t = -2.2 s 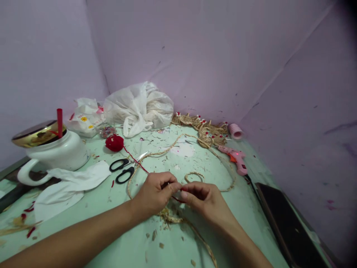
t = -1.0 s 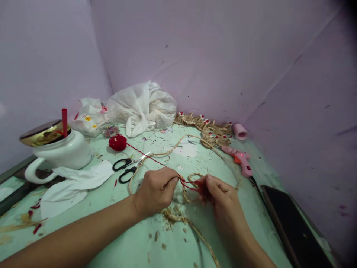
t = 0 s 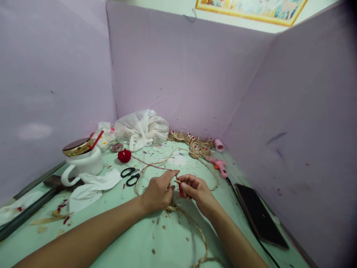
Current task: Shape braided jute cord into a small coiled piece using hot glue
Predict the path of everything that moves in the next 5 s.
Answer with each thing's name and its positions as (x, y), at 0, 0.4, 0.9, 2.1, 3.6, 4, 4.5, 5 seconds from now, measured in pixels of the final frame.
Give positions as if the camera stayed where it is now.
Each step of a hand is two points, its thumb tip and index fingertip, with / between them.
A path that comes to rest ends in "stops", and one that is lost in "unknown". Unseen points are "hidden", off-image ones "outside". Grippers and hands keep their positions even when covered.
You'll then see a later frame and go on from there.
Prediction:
braided jute cord: (180, 191) (186, 186) (186, 184) (187, 183) (185, 195) stops
black-handled scissors: (134, 174) (134, 174) (134, 174) (128, 176) (179, 204) stops
left hand: (170, 187)/(178, 175) (165, 175)/(161, 182) (157, 167)/(159, 166) (126, 181)/(124, 178) (185, 219)/(185, 201) (184, 221)/(184, 201) stops
right hand: (180, 183)/(179, 181) (190, 175)/(187, 174) (188, 176)/(188, 177) (195, 170)/(196, 172) (183, 179)/(184, 181) stops

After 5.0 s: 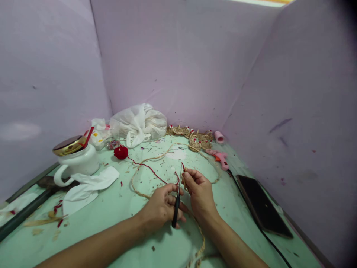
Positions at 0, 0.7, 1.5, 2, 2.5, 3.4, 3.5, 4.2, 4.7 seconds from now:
braided jute cord: (185, 188) (181, 188) (182, 190) (186, 179) (186, 177) (188, 175) stops
black-handled scissors: (178, 198) (174, 194) (173, 192) (137, 189) (132, 191) (124, 196) stops
red yarn ball: (121, 153) (121, 153) (121, 153) (121, 153) (121, 153) (121, 153) (121, 153) (130, 144) (131, 124)
left hand: (182, 216)/(182, 195) (178, 212)/(179, 193) (178, 204)/(177, 186) (127, 186)/(134, 191) unknown
right hand: (184, 172)/(184, 173) (180, 174)/(181, 177) (181, 175)/(182, 177) (196, 164)/(197, 165) (191, 166)/(192, 167) (193, 164)/(193, 167) (192, 165)/(192, 168) (189, 168)/(188, 170) (189, 168)/(189, 170)

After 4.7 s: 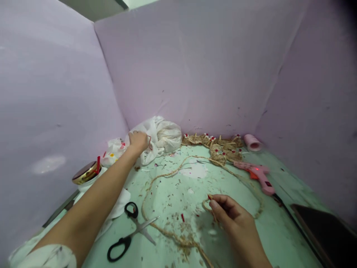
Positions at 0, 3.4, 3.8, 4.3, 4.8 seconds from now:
braided jute cord: (206, 206) (289, 204) (260, 201) (235, 199) (220, 201)
red yarn ball: (142, 140) (139, 154) stops
left hand: (145, 142)/(144, 139) (157, 212)/(152, 191) (143, 223)/(138, 202) (203, 216)/(213, 201) (157, 237)/(170, 235)
right hand: (208, 200)/(209, 200) outside unknown

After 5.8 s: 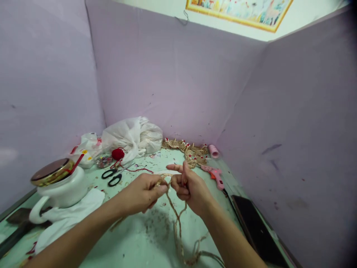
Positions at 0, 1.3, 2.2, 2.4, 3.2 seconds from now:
braided jute cord: (174, 203) (179, 213) (160, 198) (179, 190) (165, 183)
left hand: (170, 187)/(165, 197) outside outside (148, 133)/(144, 129) (150, 138)/(153, 133)
right hand: (183, 159)/(169, 170) (216, 183)/(209, 191) (214, 183)/(208, 191) (213, 183)/(207, 192) (210, 184)/(203, 193)

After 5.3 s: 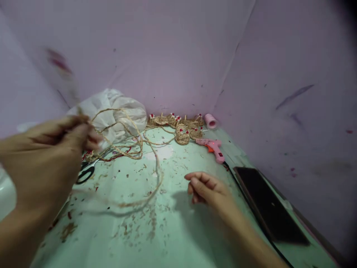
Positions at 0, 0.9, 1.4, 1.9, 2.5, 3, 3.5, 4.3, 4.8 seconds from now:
braided jute cord: hidden (148, 168) (138, 157) (134, 167) (128, 166) (124, 159) (124, 159) (123, 170) (123, 165)
right hand: (188, 178)/(184, 178) (199, 171)/(199, 177) unknown

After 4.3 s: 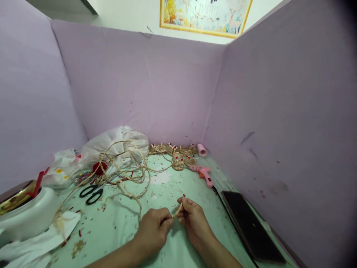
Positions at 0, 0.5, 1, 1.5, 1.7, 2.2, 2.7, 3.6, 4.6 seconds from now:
left hand: (171, 220)/(167, 231) (171, 220)/(168, 230) (171, 215)/(166, 225) (171, 218)/(166, 226) (172, 219)/(166, 226) (174, 212)/(168, 220) (174, 210)/(167, 219) (176, 212)/(167, 220) (176, 217)/(167, 225)
right hand: (181, 194)/(178, 202) (182, 192)/(183, 202) (180, 193)/(179, 201) (177, 196)/(178, 204) (178, 195)/(179, 203) (170, 200)/(173, 202) (170, 200)/(173, 203) (168, 206)/(170, 207) (176, 198)/(171, 202)

